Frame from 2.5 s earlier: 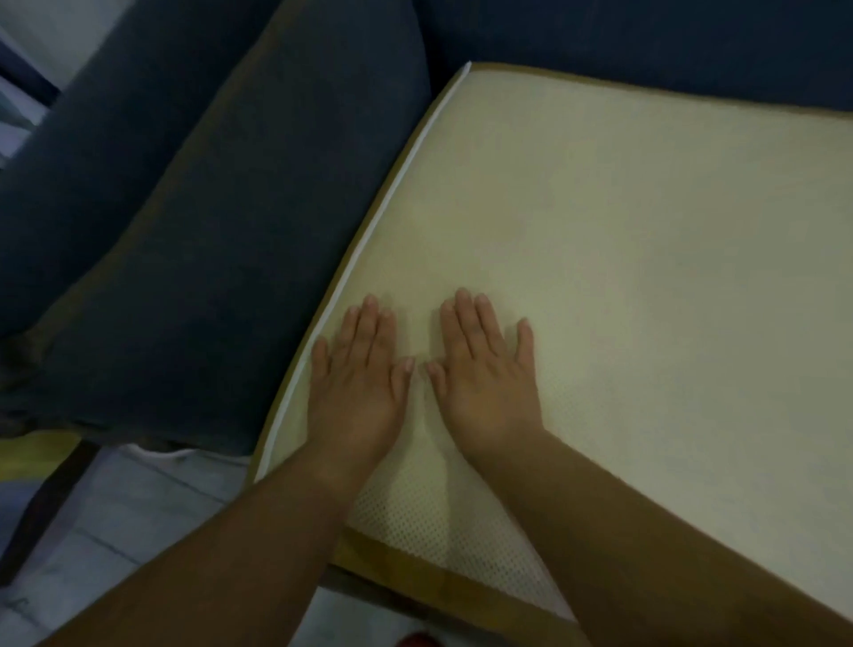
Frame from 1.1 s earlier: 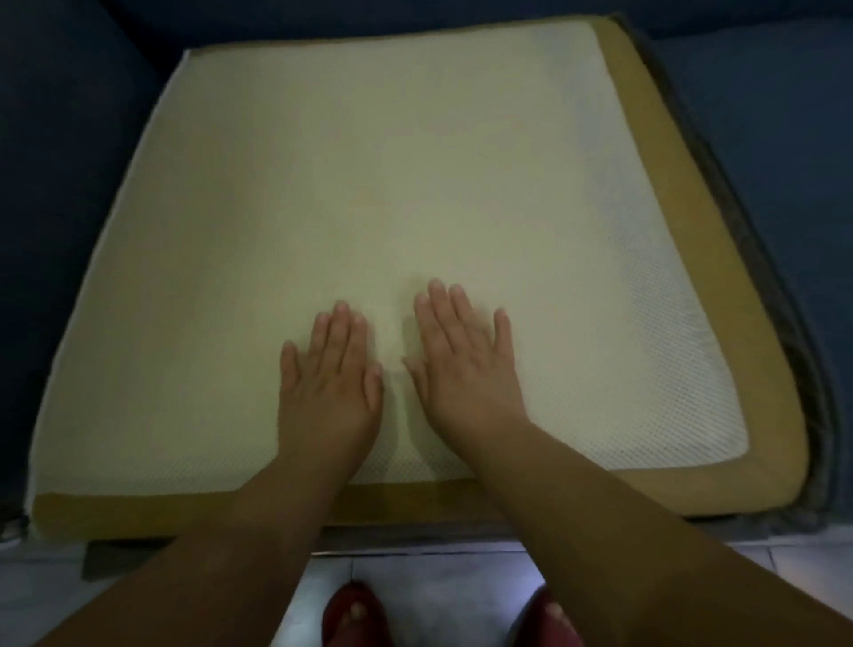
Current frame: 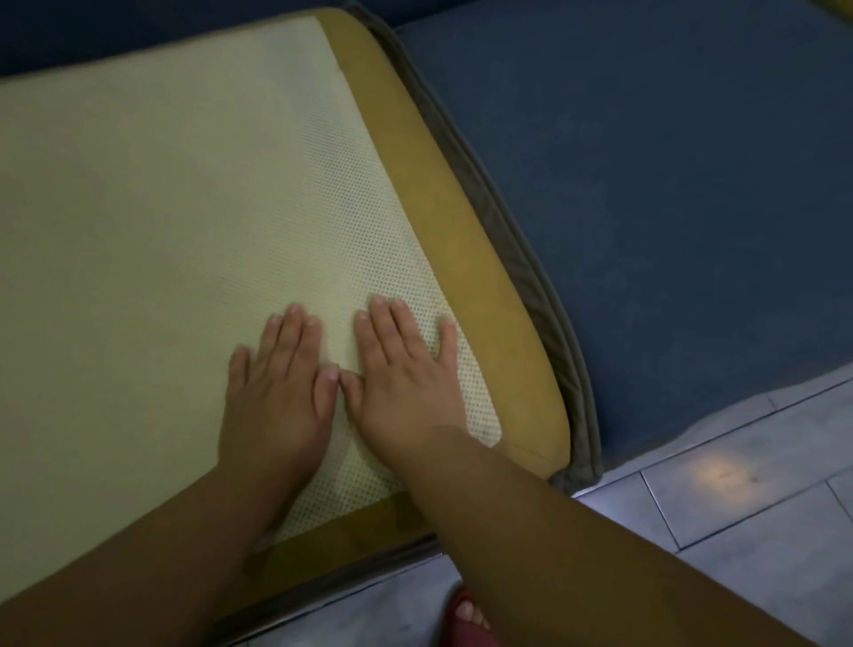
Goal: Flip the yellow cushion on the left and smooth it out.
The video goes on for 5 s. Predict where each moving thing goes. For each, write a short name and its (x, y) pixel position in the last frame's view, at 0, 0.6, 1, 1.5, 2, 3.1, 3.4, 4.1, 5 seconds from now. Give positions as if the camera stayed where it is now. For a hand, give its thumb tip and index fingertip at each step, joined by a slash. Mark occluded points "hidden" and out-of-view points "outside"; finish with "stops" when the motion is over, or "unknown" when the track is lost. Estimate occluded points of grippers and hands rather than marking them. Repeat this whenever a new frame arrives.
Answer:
yellow seat cushion with white mesh underside: (173, 280) (173, 280) (173, 280) (173, 280) (173, 280) (168, 296) (171, 301) (16, 340) outside
left hand: (327, 365)/(310, 318) (322, 314)/(297, 271) (172, 302)/(142, 265) (42, 317)/(14, 265) (40, 504)/(36, 435) outside outside unknown
right hand: (346, 359)/(364, 300) (364, 322)/(384, 265) (206, 298)/(219, 237) (151, 300)/(162, 231) (99, 496)/(124, 420) (267, 625)/(226, 611) (237, 604)/(215, 615) outside unknown

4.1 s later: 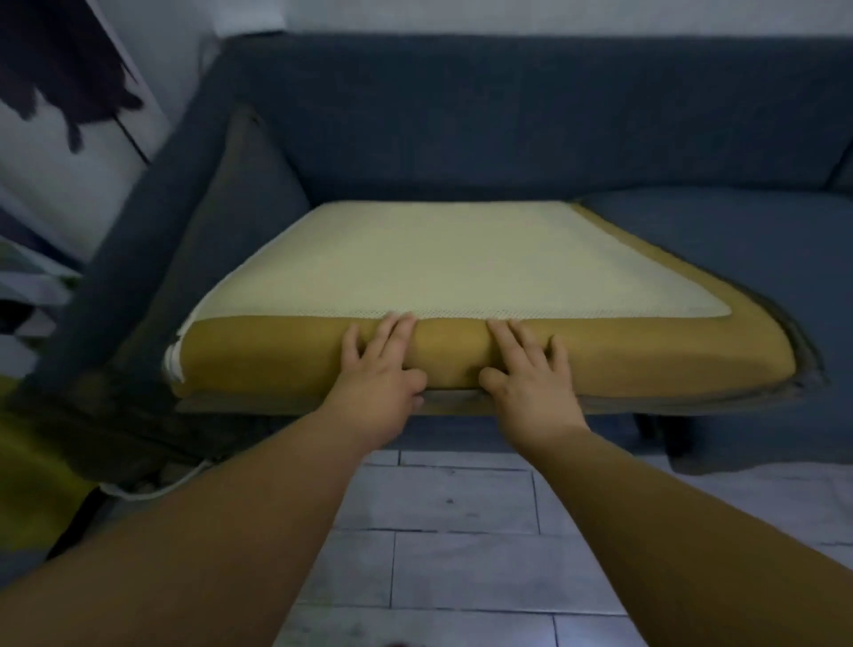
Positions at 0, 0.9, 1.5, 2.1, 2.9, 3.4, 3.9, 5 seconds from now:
yellow seat cushion with white mesh underside: (460, 287) (455, 167) (442, 125) (413, 138) (460, 158) (486, 91) (476, 103) (448, 197)
left hand: (424, 388)/(412, 398) outside outside outside outside outside outside (428, 72)/(420, 100)
right hand: (496, 390)/(488, 389) outside outside outside outside outside outside (464, 79)/(472, 100)

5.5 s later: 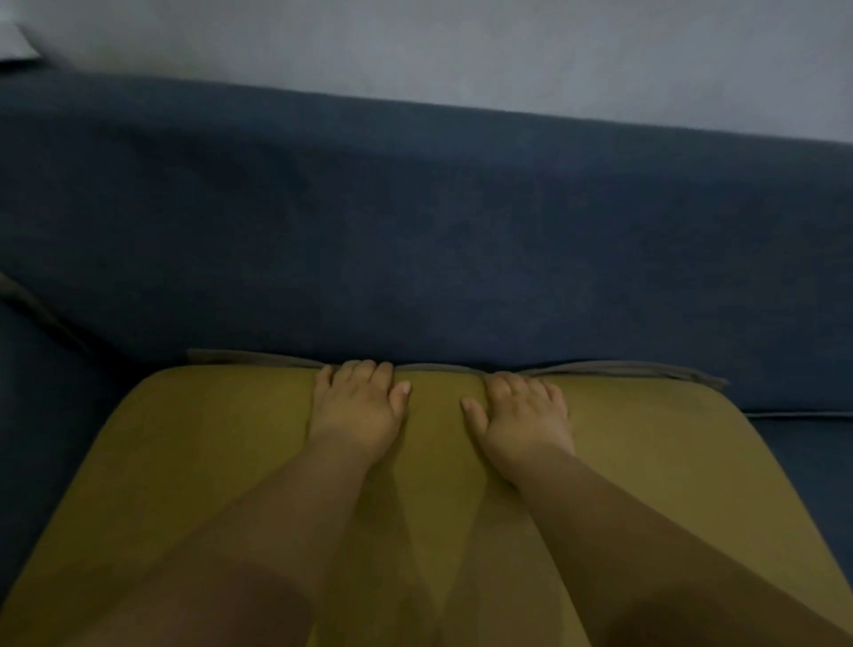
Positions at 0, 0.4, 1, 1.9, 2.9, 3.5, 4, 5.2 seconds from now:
yellow seat cushion with white mesh underside: (433, 547) (441, 561) (442, 570) outside stops
left hand: (402, 375)/(389, 356) (412, 406)/(392, 377) (413, 416)/(391, 399) outside outside outside outside outside
right hand: (466, 392)/(484, 370) (462, 409)/(482, 393) (462, 415)/(480, 402) outside outside outside outside outside

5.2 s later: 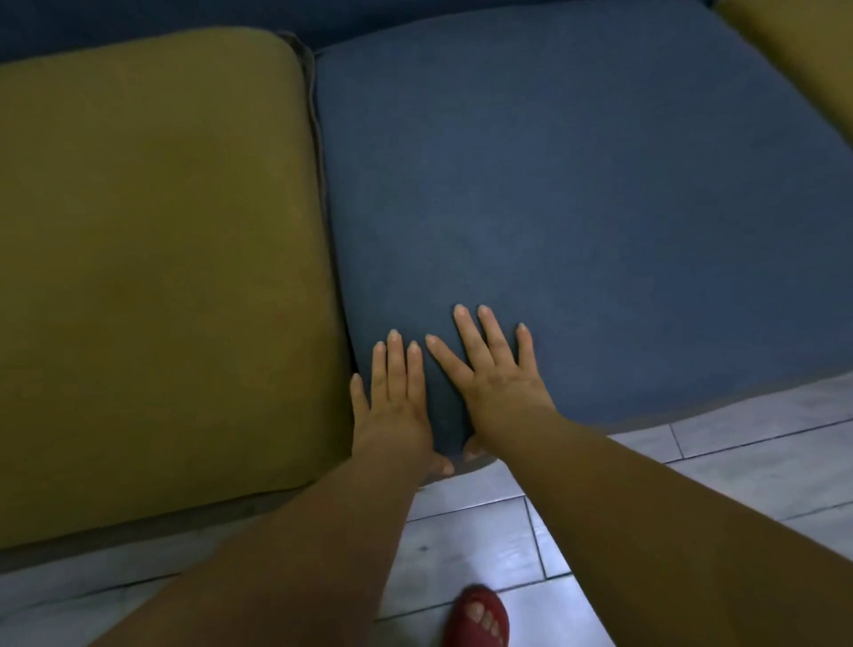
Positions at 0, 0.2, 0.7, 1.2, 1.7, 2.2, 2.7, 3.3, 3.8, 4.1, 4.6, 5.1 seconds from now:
left hand: (465, 455)/(406, 342) (470, 444)/(406, 344) (464, 438)/(408, 347) (679, 406)/(656, 290) outside outside outside outside outside outside outside outside
right hand: (451, 450)/(437, 327) (442, 444)/(435, 330) (441, 439)/(434, 334) (671, 392)/(685, 290) outside (828, 319)/outside (847, 325)/outside outside outside outside outside outside

